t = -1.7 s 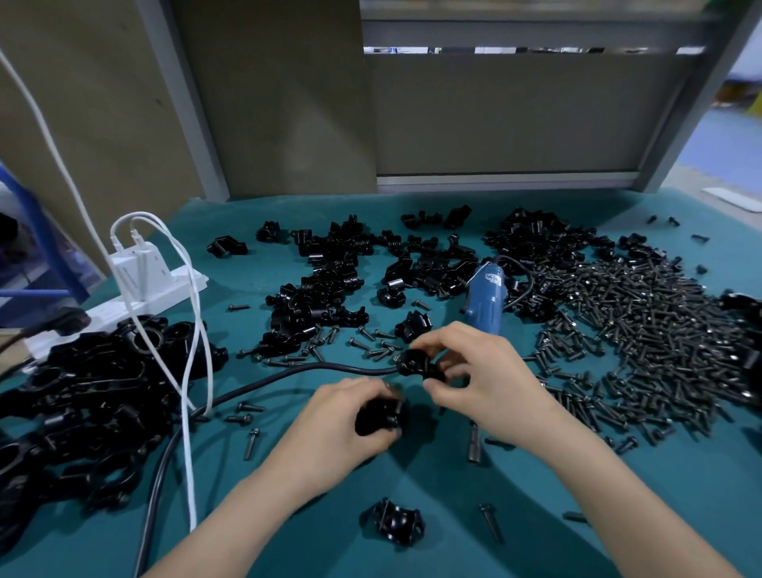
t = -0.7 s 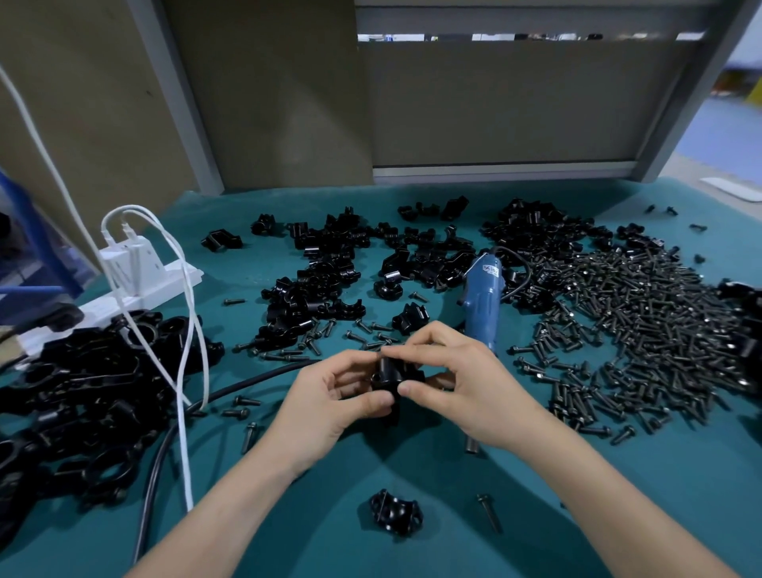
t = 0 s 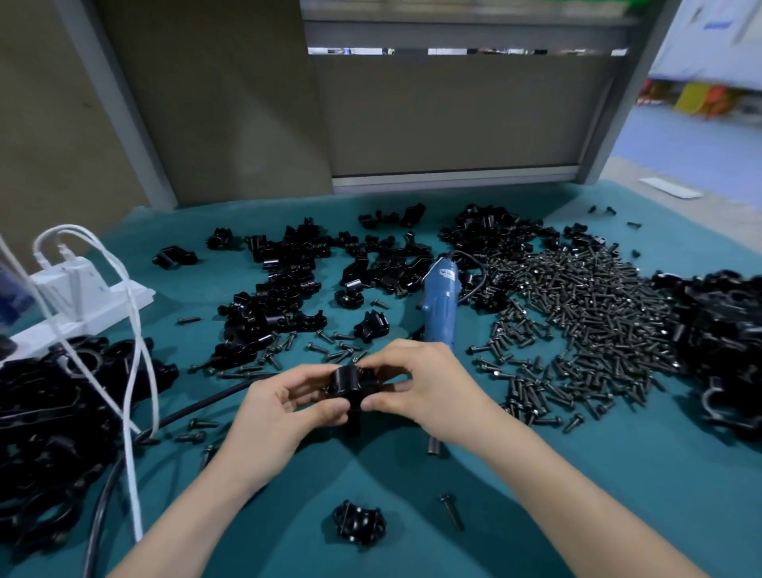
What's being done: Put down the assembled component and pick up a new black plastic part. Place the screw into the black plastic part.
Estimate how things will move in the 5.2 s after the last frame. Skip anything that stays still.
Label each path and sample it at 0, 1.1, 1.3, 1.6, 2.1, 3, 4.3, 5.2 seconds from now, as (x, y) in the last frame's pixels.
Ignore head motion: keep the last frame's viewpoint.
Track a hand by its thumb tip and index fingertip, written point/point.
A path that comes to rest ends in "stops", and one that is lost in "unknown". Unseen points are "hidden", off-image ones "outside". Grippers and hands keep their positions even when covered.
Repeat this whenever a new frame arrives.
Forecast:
black plastic bracket body: (351, 405) (347, 411) (349, 411) (348, 410) (347, 406) (344, 422) (346, 414) (349, 409)
dark metal screw: hidden hidden hidden hidden (393, 312) hidden (333, 387) (332, 384)
dark metal screw: hidden hidden hidden hidden hidden hidden (566, 266) (359, 360)
left hand: (344, 411)/(350, 378) (347, 410)/(353, 373) (348, 412)/(352, 372) (352, 411)/(357, 372) (355, 405)/(359, 376) (349, 403)/(346, 402) (353, 410)/(358, 370) (356, 400)/(359, 368)
right hand: (358, 399)/(350, 360) (566, 263)/(552, 260) (589, 284)/(574, 281) (571, 284)/(561, 286) (401, 308)/(392, 305) (319, 378)/(312, 380) (568, 271)/(573, 267) (366, 362)/(364, 354)

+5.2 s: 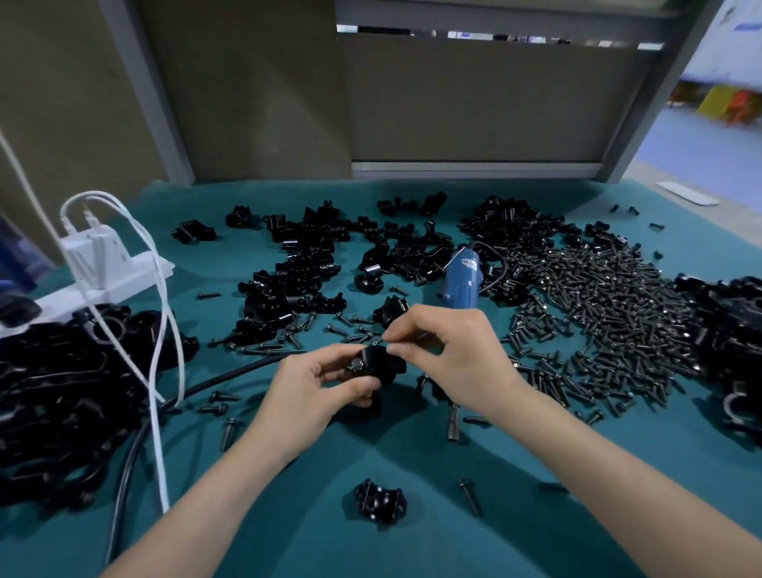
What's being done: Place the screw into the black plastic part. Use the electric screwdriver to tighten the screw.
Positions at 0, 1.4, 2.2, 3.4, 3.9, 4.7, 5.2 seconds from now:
black plastic bracket body: (371, 391) (387, 324) (378, 351) (382, 369) (378, 367) stops
black plastic clamp cap: (380, 361) (398, 307) (381, 338) (383, 360) (379, 358) stops
blue electric screwdriver: (461, 298) (461, 298) (505, 244) (536, 196) (531, 197) (519, 193) (513, 196)
dark metal screw: (356, 365) (377, 294) (369, 325) hidden hidden hidden hidden
dark metal screw: (383, 343) (425, 319) hidden hidden hidden hidden hidden
left hand: (378, 383)/(385, 350) (411, 308)/(413, 291) (398, 339)/(399, 333) (406, 363)/(408, 355) (400, 360)/(403, 354) stops
right hand: (390, 345)/(390, 338) (403, 292)/(402, 291) (515, 188)/(487, 216) (524, 156)/(527, 157) (518, 162)/(520, 156) (500, 163)/(503, 158) (492, 166)/(496, 160)

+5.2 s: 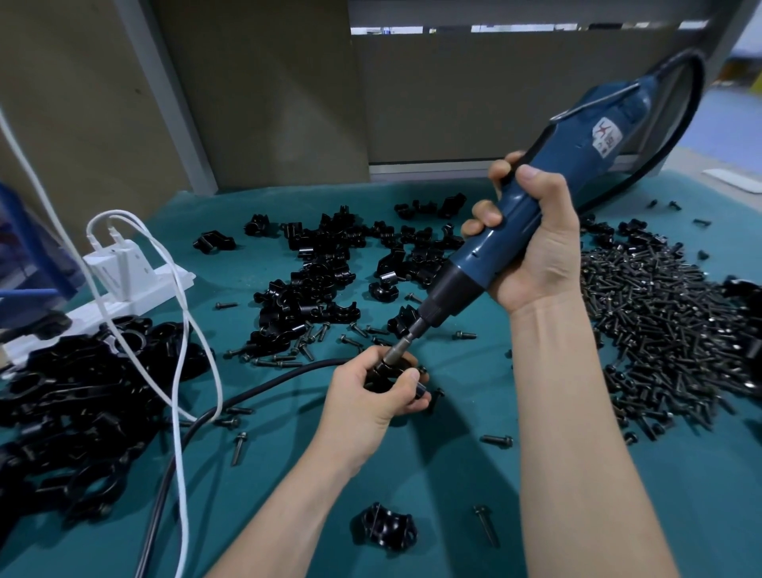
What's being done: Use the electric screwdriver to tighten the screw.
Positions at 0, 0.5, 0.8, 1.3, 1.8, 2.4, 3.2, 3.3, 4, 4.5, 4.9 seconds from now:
black plastic bracket body: (387, 381) (390, 383) (384, 405) (364, 399) (370, 398) (370, 399) (369, 397) (369, 397) (371, 393) (362, 398) (356, 404)
black plastic clamp cap: (388, 373) (392, 375) (404, 397) (387, 388) (390, 393) (388, 394) (385, 393) stops
blue electric screwdriver: (530, 203) (536, 200) (553, 208) (588, 219) (548, 208) (556, 200) (554, 197) (549, 197) (528, 196) (548, 200) (569, 220)
left hand: (412, 373)/(413, 369) (417, 375)/(419, 372) (411, 377)/(425, 385) (390, 370)/(407, 377) (393, 373)/(396, 380) (398, 369)/(395, 384) (401, 372)/(393, 379) (392, 368)/(393, 376) (387, 358)/(389, 372) (390, 365)/(399, 380) (388, 354)/(408, 386)
right hand: (506, 172)/(511, 165) (512, 169)/(515, 164) (550, 172)/(527, 157) (628, 178)/(589, 150) (553, 174)/(524, 161) (549, 171)/(523, 153) (538, 182)/(511, 160) (531, 182)/(505, 161) (514, 186)/(489, 161) (534, 174)/(504, 154) (584, 177)/(556, 158)

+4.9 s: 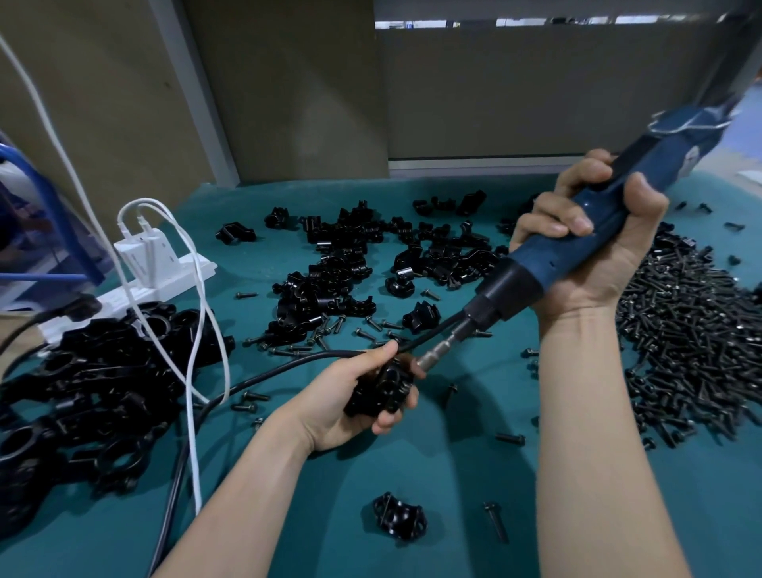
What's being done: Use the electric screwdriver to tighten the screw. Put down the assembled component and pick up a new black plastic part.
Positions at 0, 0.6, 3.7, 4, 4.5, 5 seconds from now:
blue electric screwdriver: (593, 219) (551, 220) (519, 340) stops
black plastic bracket body: (420, 317) (420, 317) hidden (418, 307) (441, 332) (427, 319)
left hand: (403, 348)/(422, 380) (414, 361)/(447, 398) unknown
right hand: (611, 174)/(583, 155) (560, 173)/(530, 178) unknown

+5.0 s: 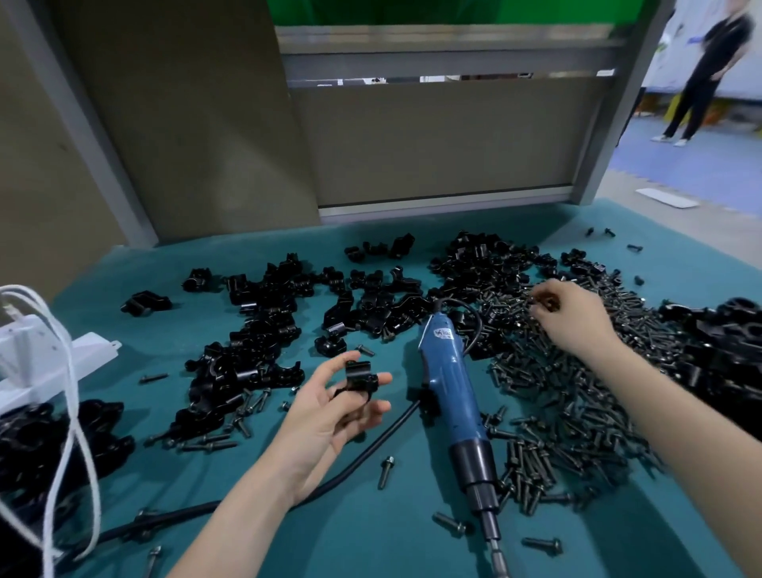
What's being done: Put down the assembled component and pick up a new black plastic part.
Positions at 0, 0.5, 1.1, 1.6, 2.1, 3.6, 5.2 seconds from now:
black plastic bracket body: (360, 381) (346, 385) (354, 383) (346, 400) (344, 392) (375, 523) (376, 512)
black plastic clamp cap: hidden hidden hidden hidden (455, 260) (382, 485) (388, 474)
left hand: (363, 394)/(365, 361) (353, 379)/(372, 360) (367, 391)/(374, 371) (347, 384)/(361, 382) (361, 396)/(375, 375) (391, 521)/(391, 477) (379, 494)/(373, 458)
right hand: (533, 304)/(529, 295) (462, 278)/(466, 267) (467, 267)/(467, 260) (513, 274)/(514, 285) (456, 264)/(454, 258) (391, 509)/(376, 471) (277, 405)/(267, 381)

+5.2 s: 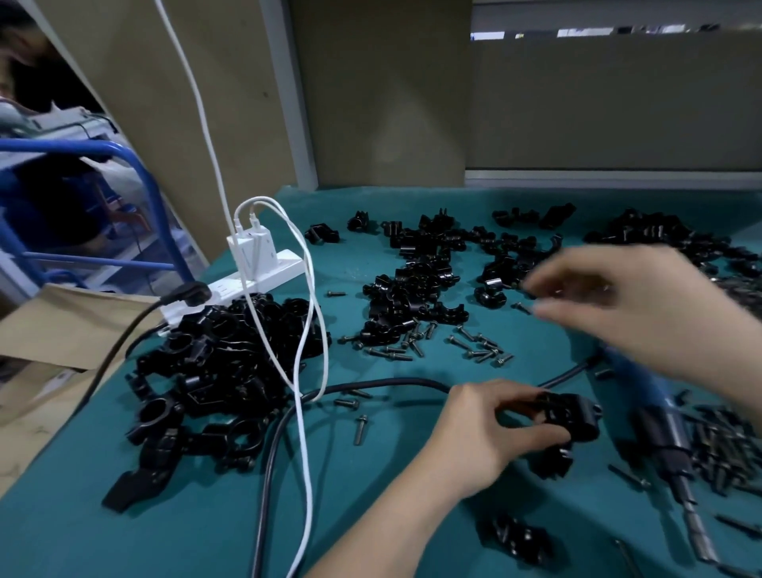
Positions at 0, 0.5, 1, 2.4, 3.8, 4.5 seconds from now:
blue electric screwdriver: (648, 393) (648, 393) (648, 393) (648, 393) (642, 362) (741, 277)
black plastic bracket body: (555, 443) (552, 444) (549, 446) (558, 434) (528, 398) (507, 395)
black plastic clamp cap: (571, 415) (564, 415) (555, 415) (565, 403) (522, 380) (515, 381)
dark metal screw: hidden hidden (399, 308) (540, 397) (518, 368) (510, 371)
right hand: (519, 317)/(510, 296) (388, 320)/(363, 321) (415, 316)/(390, 299) (562, 423)/(540, 390) (602, 368)/(632, 366) outside/(754, 242)

